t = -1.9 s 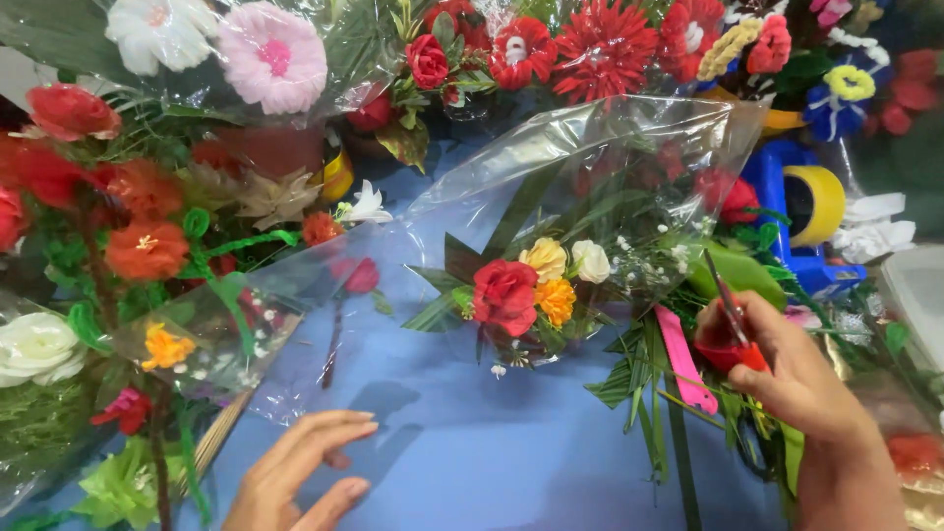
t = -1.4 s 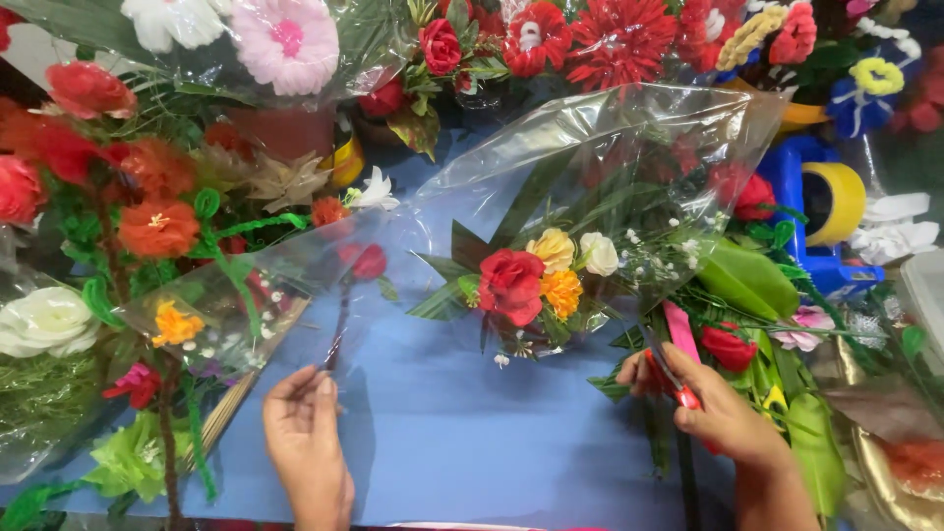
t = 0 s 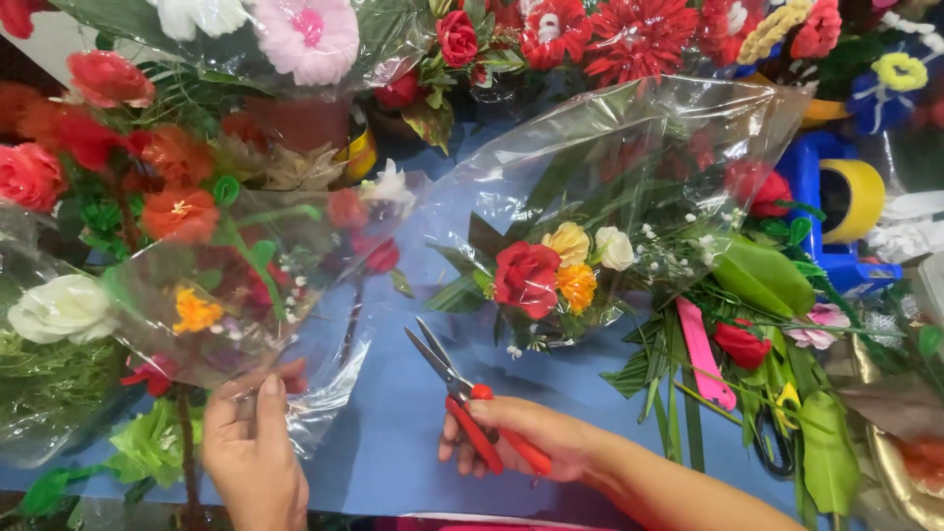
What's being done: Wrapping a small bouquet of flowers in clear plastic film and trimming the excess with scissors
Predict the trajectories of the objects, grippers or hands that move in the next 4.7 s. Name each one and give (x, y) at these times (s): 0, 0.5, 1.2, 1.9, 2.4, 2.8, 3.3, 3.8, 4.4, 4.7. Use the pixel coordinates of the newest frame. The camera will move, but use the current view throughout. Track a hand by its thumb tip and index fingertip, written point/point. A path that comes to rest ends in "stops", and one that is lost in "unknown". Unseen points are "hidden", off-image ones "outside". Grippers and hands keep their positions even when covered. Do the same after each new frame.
red-handled scissors: (462, 391) (445, 396) (442, 382) stops
clear plastic film: (280, 302) (293, 284) (299, 287) (298, 297) (299, 318) (305, 288) (322, 274) (303, 292) stops
left hand: (273, 382)/(269, 380) (266, 378)/(267, 377) (263, 384)/(267, 376) (248, 406)/(272, 372) (410, 465)/(286, 370) (377, 474)/(294, 350) (357, 369)/(339, 318) (395, 339)/(360, 301) (393, 322)/(387, 325) (400, 321)/(395, 325)
right hand: (471, 406)/(452, 438) (454, 414)/(430, 442) (440, 402)/(424, 420) (438, 397)/(435, 420) (447, 396)/(437, 424) (447, 397)/(437, 419) (444, 399)/(436, 420) (442, 407)/(436, 428) (449, 406)/(431, 419) (449, 401)/(437, 415)

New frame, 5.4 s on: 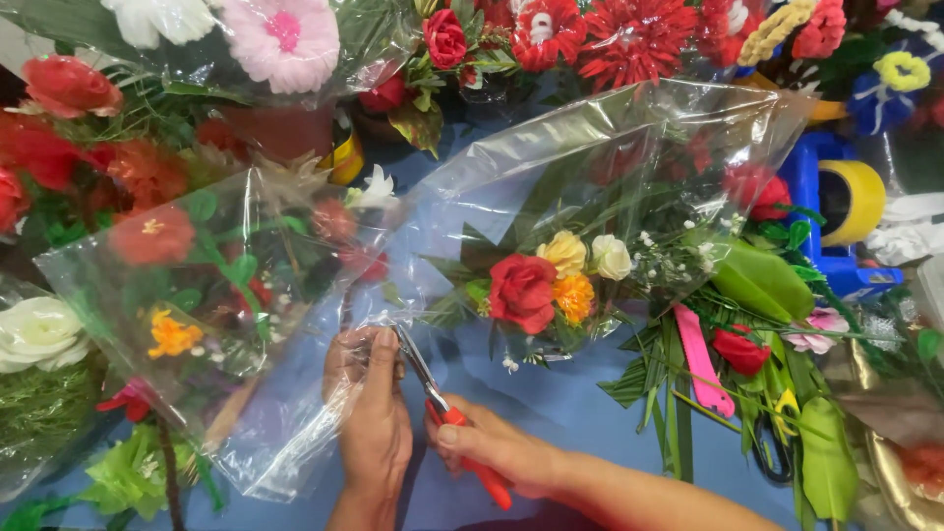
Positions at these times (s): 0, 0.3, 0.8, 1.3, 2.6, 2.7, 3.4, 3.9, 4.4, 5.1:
red-handled scissors: (438, 403) (438, 399) (436, 397) (436, 389) (434, 384) (433, 382) (435, 375) stops
clear plastic film: (280, 310) (283, 309) (282, 307) (284, 305) (277, 293) (277, 293) (280, 293) (272, 295) (275, 333) (380, 290)
left hand: (385, 337)/(378, 338) (384, 337)/(379, 339) (389, 340)/(382, 340) (396, 344)/(386, 348) (373, 335)/(360, 331) (375, 336)/(361, 336) (374, 332)/(362, 337) (358, 385)/(290, 320) (76, 479)/(8, 318) (362, 355)/(334, 183)
right hand: (439, 433)/(439, 439) (437, 429)/(446, 435) (430, 431)/(441, 430) (429, 420)/(442, 423) (432, 422)/(437, 417) (429, 418)/(434, 413) (432, 409)/(439, 404) (436, 404)/(440, 395) (426, 411)/(437, 400) (429, 410)/(440, 397)

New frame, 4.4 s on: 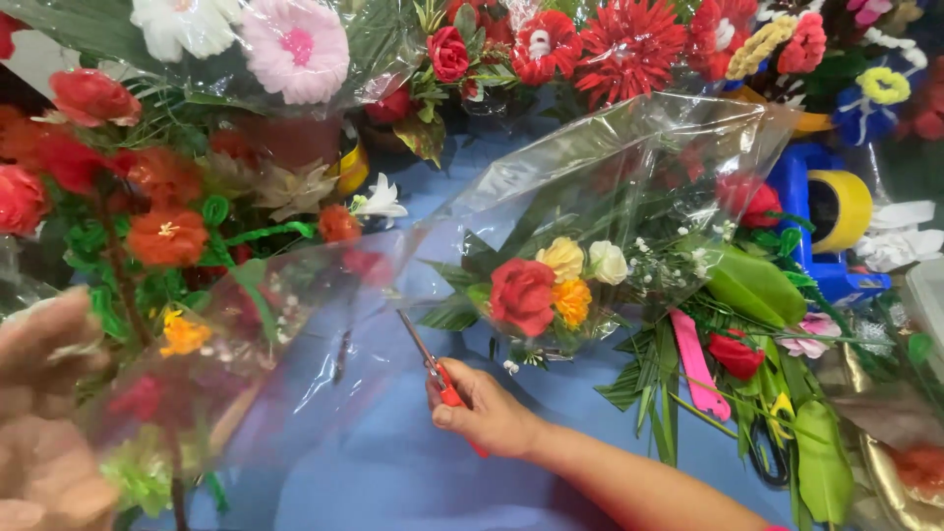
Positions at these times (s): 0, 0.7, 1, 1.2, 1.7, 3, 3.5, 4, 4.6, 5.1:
clear plastic film: (288, 332) (388, 292) (381, 294) (357, 315) (347, 329) (335, 347) stops
left hand: (102, 465)/(41, 314) (370, 355)/(347, 190) (347, 294)/(323, 290) (284, 285)/(315, 276) (350, 276)/(316, 285) (354, 280)/(352, 268) (356, 274)/(353, 280) (353, 273)/(360, 274) (353, 265)/(361, 269) (358, 268)/(362, 265)
right hand: (430, 413)/(440, 402) (433, 412)/(443, 400) (432, 413)/(442, 402) (431, 414)/(443, 404) (435, 413)/(444, 402) (440, 417)/(443, 407) (440, 408)/(446, 398) (440, 407)/(446, 399) (442, 396)/(445, 396) (438, 395)/(433, 392)

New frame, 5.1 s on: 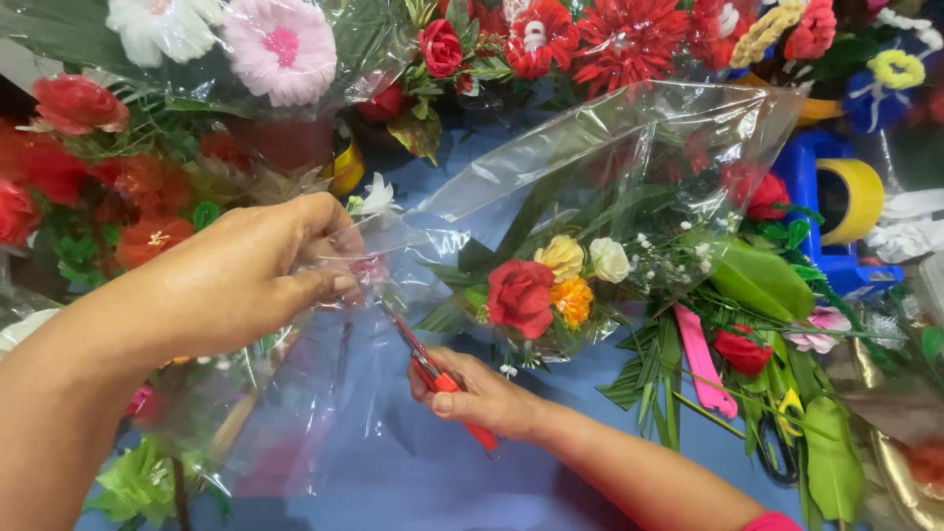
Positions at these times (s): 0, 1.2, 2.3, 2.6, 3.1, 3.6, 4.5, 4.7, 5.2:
red-handled scissors: (429, 367) (425, 365) (418, 353) (418, 348) (413, 345) (416, 336) (417, 332) stops
clear plastic film: (317, 354) (310, 355) (317, 351) (314, 353) (314, 352) (324, 351) (333, 354) (329, 354) (340, 357)
left hand: (346, 274)/(350, 271) (348, 291)/(352, 274) (352, 281)/(357, 261) (359, 287)/(356, 278) (368, 263)/(363, 286) (377, 259)/(366, 312) (376, 257)/(368, 293) (375, 266)/(365, 297) (376, 271)/(366, 299)
right hand: (432, 402)/(429, 397) (430, 398)/(423, 397) (418, 385)/(422, 383) (411, 384)/(404, 378) (412, 381)/(408, 380) (419, 369)/(416, 374) (417, 367)/(418, 377) (413, 368)/(404, 368) (418, 365)/(406, 363)

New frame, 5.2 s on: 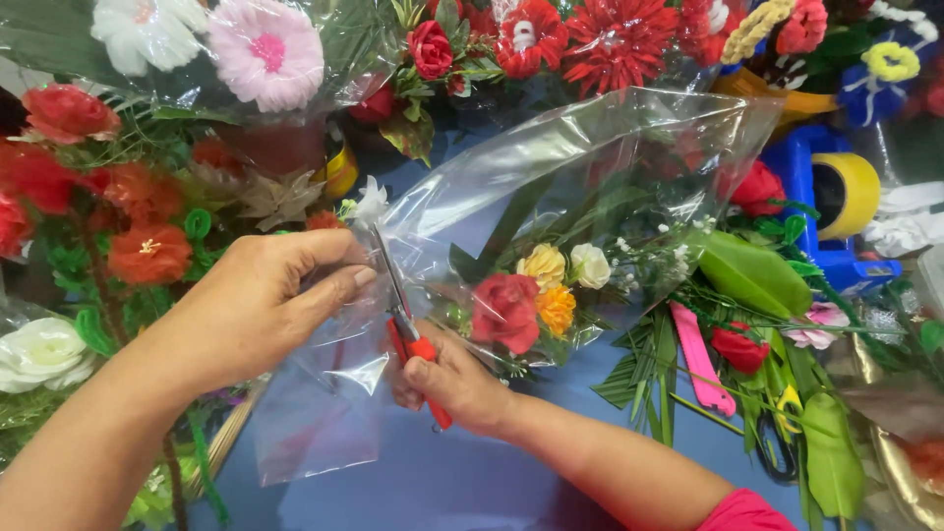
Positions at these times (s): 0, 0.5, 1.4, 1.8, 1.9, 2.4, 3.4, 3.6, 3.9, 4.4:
clear plastic film: (332, 361) (341, 363) (354, 357) (361, 354) (361, 354) (366, 353) (358, 359) (351, 360) (354, 356) (357, 367)
left hand: (367, 275)/(357, 303) (372, 282)/(351, 302) (365, 259)/(368, 265) (366, 256)/(370, 265) (365, 256)/(370, 266) (367, 256)/(372, 259) (348, 270)/(357, 271) (343, 268)/(353, 270) (342, 265)/(353, 270) (375, 292)/(371, 278)
right hand: (410, 368)/(400, 365) (417, 359)/(404, 364) (418, 363)/(396, 360) (428, 358)/(394, 373) (425, 358)/(414, 389) (435, 347)/(399, 381) (420, 369)/(395, 391) (416, 374)/(398, 382) (415, 367)/(399, 367) (420, 360)/(397, 372)

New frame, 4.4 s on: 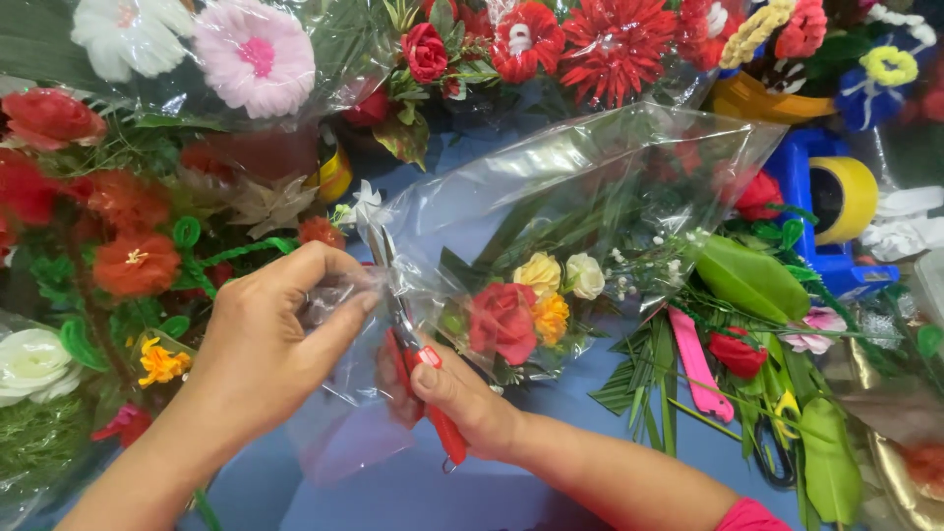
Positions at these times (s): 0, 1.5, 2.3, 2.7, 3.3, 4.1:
red-handled scissors: (410, 339) (407, 366) (408, 423) (395, 405) (383, 393) (404, 450)
clear plastic film: (351, 381) (324, 391) (287, 440) (284, 438) (277, 433) (245, 429)
left hand: (369, 304)/(365, 288) (314, 320)/(337, 312) (267, 368)/(298, 347) (276, 369)/(313, 369) (260, 373)/(314, 361) (195, 359)/(246, 342)
right hand: (416, 374)/(393, 384) (416, 411)/(407, 412) (421, 470)/(413, 456) (400, 446)/(399, 436) (388, 429)/(403, 422) (423, 497)/(425, 478)

